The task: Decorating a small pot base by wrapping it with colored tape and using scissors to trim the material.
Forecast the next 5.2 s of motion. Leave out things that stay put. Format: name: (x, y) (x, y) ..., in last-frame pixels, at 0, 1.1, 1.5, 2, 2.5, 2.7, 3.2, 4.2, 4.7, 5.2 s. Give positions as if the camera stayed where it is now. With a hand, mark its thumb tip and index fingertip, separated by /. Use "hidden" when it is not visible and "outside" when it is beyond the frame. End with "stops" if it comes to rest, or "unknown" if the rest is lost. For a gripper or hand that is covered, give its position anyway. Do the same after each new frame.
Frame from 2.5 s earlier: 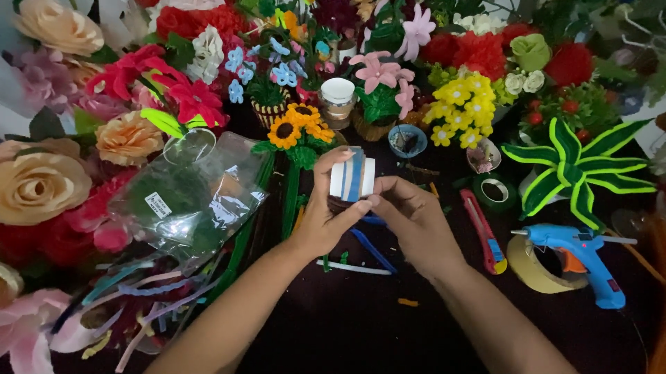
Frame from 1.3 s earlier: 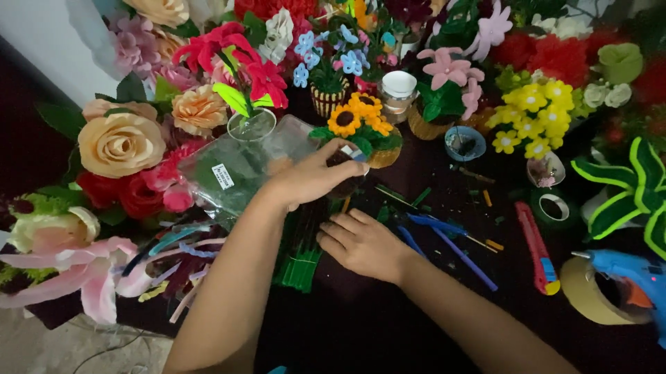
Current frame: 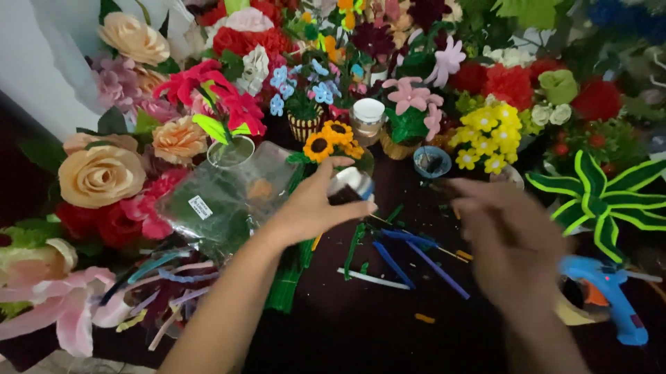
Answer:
small white pot with blue band and brown wrapping: (351, 187) (365, 187) (365, 189) (356, 180) (366, 191) (368, 193) (367, 193) (351, 175) (346, 174) (356, 177)
blue-handled cutters: (391, 247) (391, 247) (391, 247) (391, 247) (391, 247) (391, 247) (391, 247) (391, 247) (399, 227) (396, 214)
brown pipe cleaner: (442, 189) (497, 248) (492, 245) (381, 196) (382, 200) (382, 201) (389, 204) (437, 156) (412, 159) (408, 178)
left hand: (372, 208)/(355, 166) (370, 208)/(380, 160) (375, 209)/(377, 159) (386, 204)/(357, 150) (361, 180)/(364, 164) (364, 183)/(367, 168) (358, 178)/(365, 170) (356, 156)/(350, 147) (344, 165)/(339, 148) (364, 177)/(360, 156)
right hand: (466, 200)/(457, 184) (395, 208)/(389, 205) (394, 210)/(384, 204) (394, 207)/(384, 191) (395, 207)/(379, 192) (394, 207)/(380, 190) (394, 204)/(384, 194) (391, 253)/(395, 232) (399, 241)/(399, 216) (400, 228)/(386, 211)

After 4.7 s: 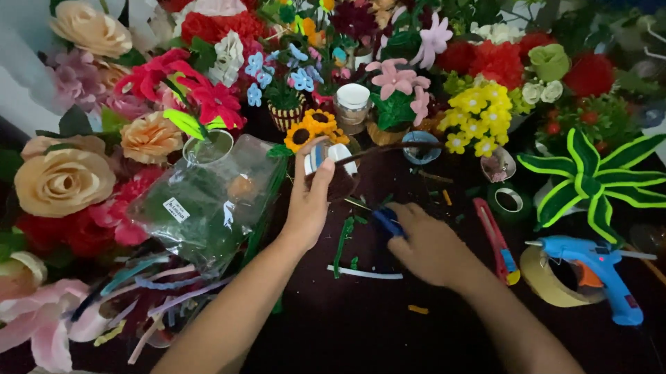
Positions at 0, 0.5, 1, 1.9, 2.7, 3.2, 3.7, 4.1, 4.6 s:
small white pot with blue band and brown wrapping: (330, 166) (340, 169) (344, 172) (329, 166) (345, 173) (342, 176) (348, 181) (352, 181) (344, 182)
blue-handled cutters: (386, 220) (382, 207) (387, 204) (360, 242) (365, 250) stops
brown pipe cleaner: (398, 146) (394, 167) (400, 171) hidden hidden hidden hidden hidden hidden
left hand: (326, 157)/(321, 138) (347, 169)/(343, 146) (353, 176)/(348, 153) (325, 161)/(322, 140) (360, 184)/(343, 147) (368, 192)/(338, 151) (371, 200)/(343, 153) (375, 201)/(352, 153) (320, 162)/(351, 149)
right hand: (389, 233)/(388, 206) (388, 220)/(374, 203) (391, 212)/(377, 207) (356, 259)/(371, 224) (369, 181)/(363, 194) (366, 188)/(365, 188) (366, 197)/(369, 193) (368, 194)/(371, 196) (393, 179)/(393, 168)

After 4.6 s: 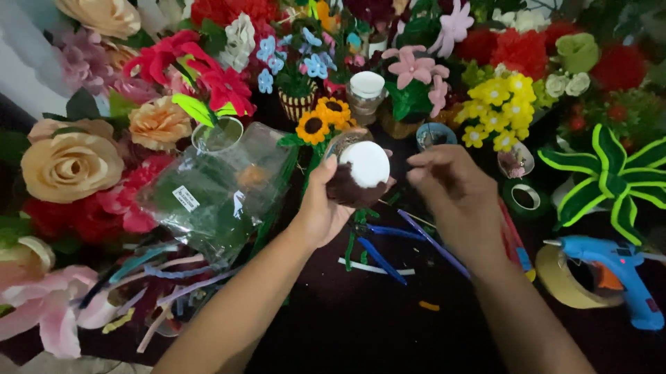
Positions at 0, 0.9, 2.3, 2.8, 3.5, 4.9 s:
small white pot with blue band and brown wrapping: (358, 173) (374, 224) (347, 156) (346, 162) (354, 166) (351, 166)
brown pipe cleaner: hidden hidden (426, 158) (445, 173) (489, 209) (373, 180)
left hand: (334, 151)/(366, 139) (378, 181)/(397, 220) (362, 163)/(347, 135) (366, 178)/(355, 122) (363, 181)/(369, 139) (383, 192)/(355, 138)
right hand: (412, 172)/(412, 160) (387, 214)/(378, 199) (426, 166)/(419, 153) (401, 192)/(397, 181) (381, 186)/(387, 200) (389, 188)/(373, 172)

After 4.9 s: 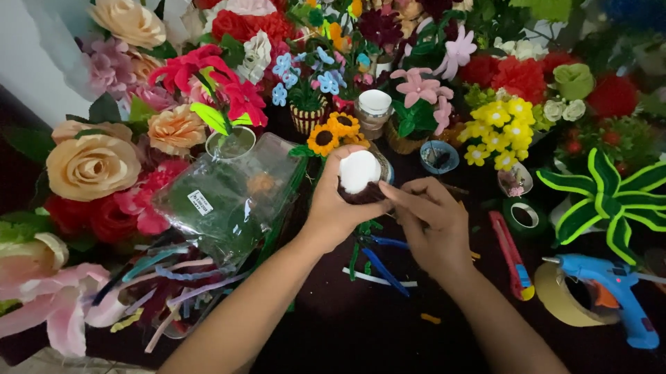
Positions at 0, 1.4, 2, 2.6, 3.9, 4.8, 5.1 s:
small white pot with blue band and brown wrapping: (362, 177) (365, 177) (350, 170) (356, 174) (366, 184) (372, 186) (384, 191)
blue-handled cutters: (381, 256) (381, 256) (375, 254) (395, 222) (401, 223) (391, 261) (391, 261)
brown pipe cleaner: (383, 191) (393, 187) (414, 155) (410, 169) (415, 184) hidden hidden
left hand: (393, 203)/(366, 151) (381, 181)/(364, 158) (349, 161)/(346, 142) (357, 169)/(361, 152) (371, 181)/(374, 163) (376, 183)/(374, 158) (399, 205)/(394, 171)
right hand: (398, 199)/(384, 183) (399, 197)/(398, 184) (376, 281)/(384, 233) (399, 237)/(380, 214) (401, 221)/(384, 233) (407, 206)/(401, 205) (414, 209)/(401, 207)

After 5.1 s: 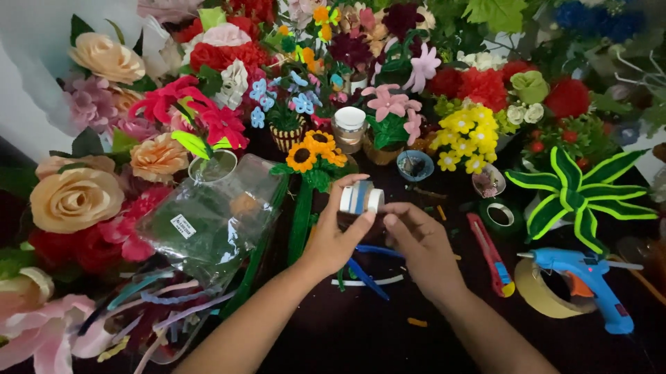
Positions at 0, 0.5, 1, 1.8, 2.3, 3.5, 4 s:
small white pot with blue band and brown wrapping: (359, 201) (365, 206) (360, 201) (358, 210) (363, 205) (352, 192) (338, 188)
left hand: (373, 213)/(367, 180) (377, 219)/(373, 184) (369, 213)/(361, 178) (379, 230)/(356, 187) (387, 230)/(368, 179) (369, 212)/(353, 166) (344, 186)/(337, 159)
right hand: (389, 215)/(378, 214) (387, 214)/(385, 218) (395, 219)/(392, 217) (388, 230)/(384, 226) (379, 224)/(379, 221) (398, 208)/(387, 204) (371, 224)/(368, 219)

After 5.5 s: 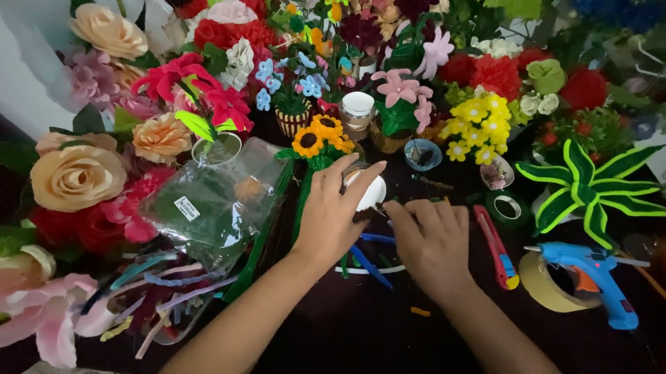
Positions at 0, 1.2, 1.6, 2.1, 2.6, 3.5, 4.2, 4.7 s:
small white pot with blue band and brown wrapping: (363, 191) (372, 203) (371, 203) (360, 189) (366, 193) (360, 190) (367, 197) (366, 194)
brown pipe cleaner: (381, 209) (372, 229) (371, 228) (386, 206) (379, 212) (379, 203) (386, 208) (387, 207)
left hand: (362, 211)/(380, 162) (378, 224)/(386, 182) (373, 225)/(387, 180) (354, 207)/(374, 163) (354, 209)/(380, 170) (385, 219)/(364, 164) (363, 190)/(369, 175) (363, 184)/(367, 172)
right hand: (394, 205)/(388, 207) (384, 226)/(371, 218) (379, 230)/(371, 218) (403, 211)/(385, 197) (387, 210)/(381, 209) (390, 213)/(376, 198) (393, 211)/(388, 202) (390, 212)/(384, 201)

